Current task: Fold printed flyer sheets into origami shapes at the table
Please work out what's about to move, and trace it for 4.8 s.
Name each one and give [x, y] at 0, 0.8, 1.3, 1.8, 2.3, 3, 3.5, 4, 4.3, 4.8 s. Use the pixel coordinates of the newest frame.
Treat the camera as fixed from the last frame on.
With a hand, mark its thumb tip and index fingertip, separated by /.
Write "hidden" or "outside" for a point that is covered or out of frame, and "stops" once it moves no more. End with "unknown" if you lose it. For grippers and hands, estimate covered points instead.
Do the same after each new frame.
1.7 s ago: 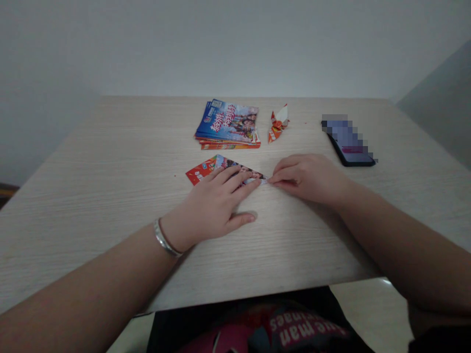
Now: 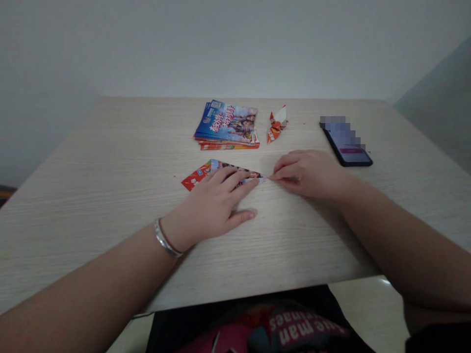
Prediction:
partly folded colorful flyer sheet: [219, 174] [219, 173] [226, 169] [229, 163] [231, 162] [231, 162] [233, 162] stops
left hand: [257, 217]/[258, 182] [246, 207]/[256, 184] [243, 198]/[252, 178] [260, 221]/[256, 183] [262, 223]/[257, 182] [261, 219]/[257, 183] [251, 208]/[245, 182] [248, 206]/[238, 181] [231, 194]/[225, 184] [230, 181]/[214, 181]
right hand: [279, 179]/[272, 181] [272, 183]/[269, 186] [270, 188]/[266, 188] [268, 187]/[264, 186] [268, 189]/[266, 188] [270, 189]/[266, 188] [272, 187]/[267, 188] [272, 188]/[268, 188] [273, 187]/[269, 188] [276, 186]/[269, 187]

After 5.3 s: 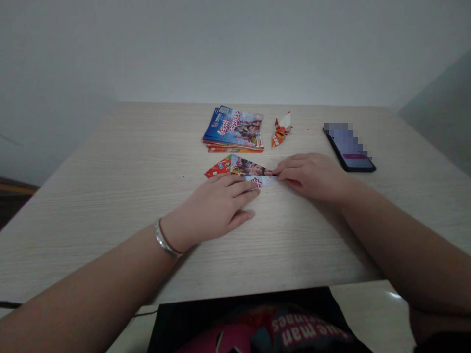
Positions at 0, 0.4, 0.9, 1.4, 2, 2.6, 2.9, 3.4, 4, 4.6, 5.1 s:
partly folded colorful flyer sheet: [239, 171] [244, 173] [244, 173] [244, 172] [245, 173] [247, 173] [250, 175] [250, 178] [255, 173] stops
left hand: [253, 213]/[259, 194] [258, 216]/[262, 193] [255, 215]/[261, 193] [256, 215]/[261, 194] [256, 217]/[262, 194] [252, 211]/[257, 196] [249, 209]/[248, 205] [242, 211]/[235, 215] [249, 203]/[255, 192] stops
right hand: [284, 179]/[276, 181] [267, 182]/[269, 173] [274, 183]/[272, 163] [285, 175]/[283, 156] [294, 168]/[287, 150] [268, 179]/[261, 154] [271, 179]/[264, 154] [271, 179]/[263, 155] [265, 187]/[262, 152] [289, 181]/[286, 142] [300, 178]/[294, 136]

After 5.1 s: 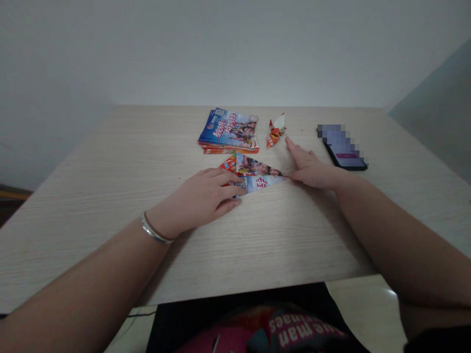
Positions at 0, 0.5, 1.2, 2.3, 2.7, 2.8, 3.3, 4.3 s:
partly folded colorful flyer sheet: [248, 174] [242, 176] [241, 184] [253, 197] [251, 193] [252, 193] [251, 190] [254, 187]
left hand: [239, 202]/[244, 195] [237, 187]/[240, 180] [238, 189]/[236, 171] [237, 184]/[245, 167] [232, 191]/[240, 177] [230, 192]/[239, 173] [229, 187]/[231, 175] [224, 182]/[232, 181]
right hand: [291, 178]/[284, 138] [278, 168]/[272, 151] [257, 185]/[253, 175] [260, 210]/[257, 174] [266, 189]/[267, 189] [272, 183]/[275, 186] [269, 177]/[270, 174] [280, 180]/[259, 174]

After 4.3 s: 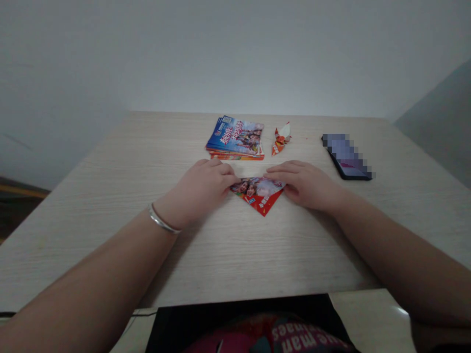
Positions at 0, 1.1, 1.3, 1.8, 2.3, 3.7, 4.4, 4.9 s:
partly folded colorful flyer sheet: [259, 191] [259, 185] [253, 184] [252, 183] [246, 179] [243, 173] [240, 171] [239, 171]
left hand: [230, 186]/[238, 186] [235, 178]/[238, 160] [230, 176]/[234, 153] [243, 207]/[257, 202] [241, 202]/[243, 202] [237, 196]/[247, 187] [236, 195]/[245, 185] [235, 194]/[244, 184]
right hand: [284, 186]/[264, 179] [284, 178]/[275, 163] [278, 181]/[272, 161] [278, 185]/[272, 179] [269, 200]/[265, 195] [266, 188]/[263, 185] [263, 184]/[262, 183] [263, 184]/[262, 182]

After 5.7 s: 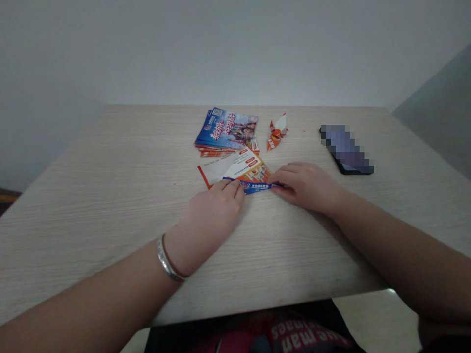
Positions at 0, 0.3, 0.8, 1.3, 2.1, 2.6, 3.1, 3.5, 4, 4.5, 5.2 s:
left hand: [233, 200]/[242, 191] [234, 201]/[247, 189] [244, 211]/[244, 187] [244, 210]/[246, 195] [248, 214]/[251, 191] [250, 216]/[254, 192] [251, 216]/[253, 189] [252, 216]/[258, 189] [250, 216]/[257, 191] [251, 217]/[259, 192] [248, 209]/[245, 191]
right hand: [272, 188]/[264, 186] [270, 199]/[261, 196] [268, 198]/[260, 196] [269, 198]/[263, 197] [276, 198]/[275, 200] [278, 199]/[278, 201] [280, 195]/[267, 194] [281, 198]/[269, 198] [282, 199]/[271, 200] [285, 195]/[273, 194] [283, 202]/[274, 202]

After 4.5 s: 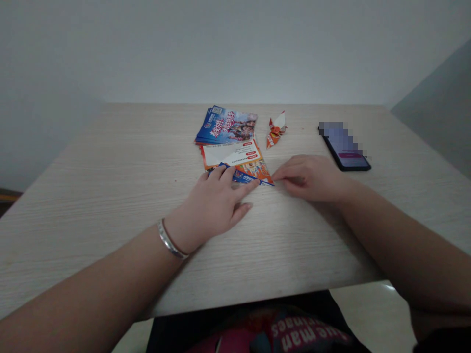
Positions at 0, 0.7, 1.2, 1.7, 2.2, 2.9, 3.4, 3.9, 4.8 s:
partly folded colorful flyer sheet: [235, 163] [239, 162] [240, 160] [244, 157] [252, 159] [254, 165] stops
left hand: [250, 203]/[258, 182] [247, 195]/[245, 181] [247, 204]/[236, 178] [251, 205]/[233, 178] [252, 201]/[238, 189] [262, 219]/[263, 194] [263, 221]/[263, 195] [263, 220]/[264, 196] [251, 195]/[252, 193]
right hand: [282, 184]/[271, 184] [280, 190]/[272, 191] [282, 189]/[273, 188] [285, 177]/[281, 177] [285, 169]/[291, 172] [268, 179]/[270, 157] [285, 162]/[285, 145] [293, 153]/[293, 138] [279, 168]/[271, 146]

